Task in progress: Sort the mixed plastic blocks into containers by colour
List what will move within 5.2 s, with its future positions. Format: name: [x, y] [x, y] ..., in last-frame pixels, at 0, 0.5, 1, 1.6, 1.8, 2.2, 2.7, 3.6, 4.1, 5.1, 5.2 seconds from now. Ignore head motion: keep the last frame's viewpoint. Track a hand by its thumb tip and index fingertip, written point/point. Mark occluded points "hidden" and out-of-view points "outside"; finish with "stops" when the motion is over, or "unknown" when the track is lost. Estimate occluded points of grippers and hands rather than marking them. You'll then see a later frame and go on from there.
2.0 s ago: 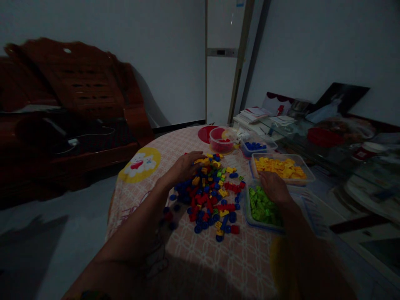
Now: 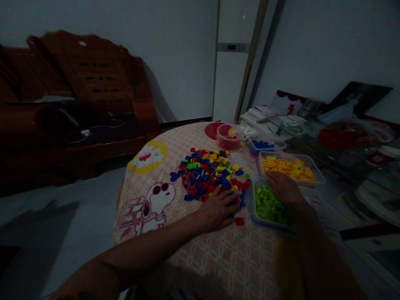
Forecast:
long red block: hidden hidden hidden [240, 177] [243, 176] [245, 168] [235, 142] hidden hidden hidden hidden
left hand: [235, 223]/[240, 210] [236, 206]/[239, 200] unknown

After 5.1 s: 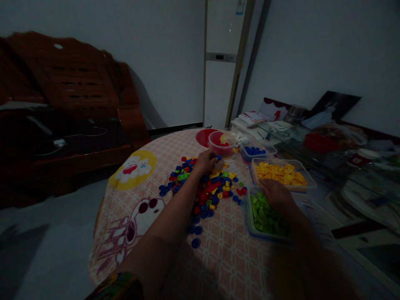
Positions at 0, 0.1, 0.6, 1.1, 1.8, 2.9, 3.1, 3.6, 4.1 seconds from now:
curved red block: [242, 192] [242, 192] [242, 192] [242, 192] [242, 192] [244, 188] [237, 177] [221, 151] hidden
left hand: [216, 160]/[218, 158] [216, 159]/[217, 158] [219, 151]/[219, 152] [221, 148]/[218, 139] [236, 177]/[240, 177] [242, 192]/[246, 190] [242, 192]/[246, 188] [222, 154]/[221, 149] [220, 153]/[222, 147]

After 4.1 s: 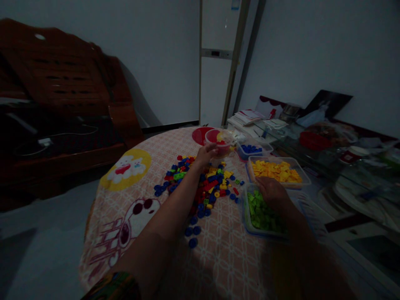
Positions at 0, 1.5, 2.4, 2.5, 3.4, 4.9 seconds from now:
left hand: [217, 152]/[218, 145] [197, 181]/[191, 168] [185, 152]/[184, 152] [192, 154]/[193, 153] [195, 155]/[194, 153] [210, 171]/[212, 167]

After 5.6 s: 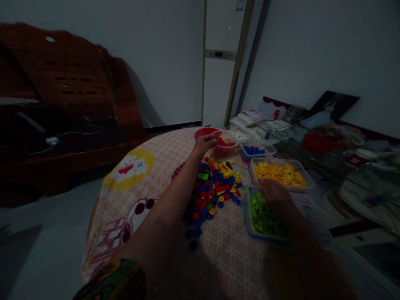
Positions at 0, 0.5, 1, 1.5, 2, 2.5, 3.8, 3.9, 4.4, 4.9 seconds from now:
left hand: [218, 141]/[216, 139] [204, 160]/[209, 156] [206, 157]/[209, 155] [220, 149]/[222, 140] [227, 177]/[233, 170] [219, 167]/[222, 165] [218, 169]/[221, 168] [220, 164]/[222, 163] [219, 146]/[217, 138] [216, 164]/[218, 163]

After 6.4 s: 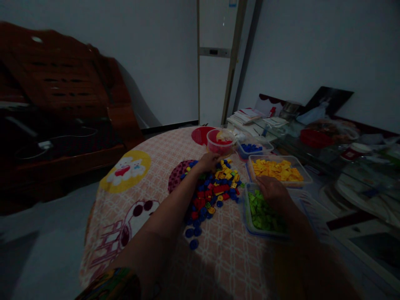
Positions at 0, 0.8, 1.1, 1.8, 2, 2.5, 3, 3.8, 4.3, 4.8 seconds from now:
small red block: hidden hidden hidden [217, 158] [218, 145] hidden hidden hidden hidden hidden
left hand: [217, 162]/[221, 162] [214, 163]/[217, 162] [210, 166]/[215, 165] [216, 158]/[216, 159] [218, 145]/[217, 147] [207, 148]/[207, 147] [190, 164]/[190, 163] [200, 163]/[207, 156] [198, 165]/[201, 163] [212, 167]/[214, 166]

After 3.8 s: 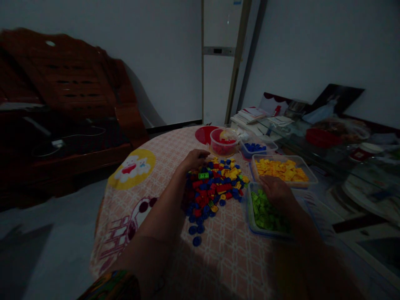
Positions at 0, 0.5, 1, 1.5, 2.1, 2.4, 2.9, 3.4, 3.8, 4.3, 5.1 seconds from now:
small red block: hidden hidden hidden hidden hidden hidden [222, 161] [221, 140] hidden hidden hidden
left hand: [204, 162]/[210, 155] [202, 164]/[204, 162] [216, 166]/[217, 165] [219, 142]/[220, 137] [218, 167]/[223, 165] [220, 168]/[224, 167] [219, 162]/[221, 160] [222, 144]/[221, 140] [215, 162]/[217, 158] [213, 169]/[215, 169] [220, 144]/[219, 141]

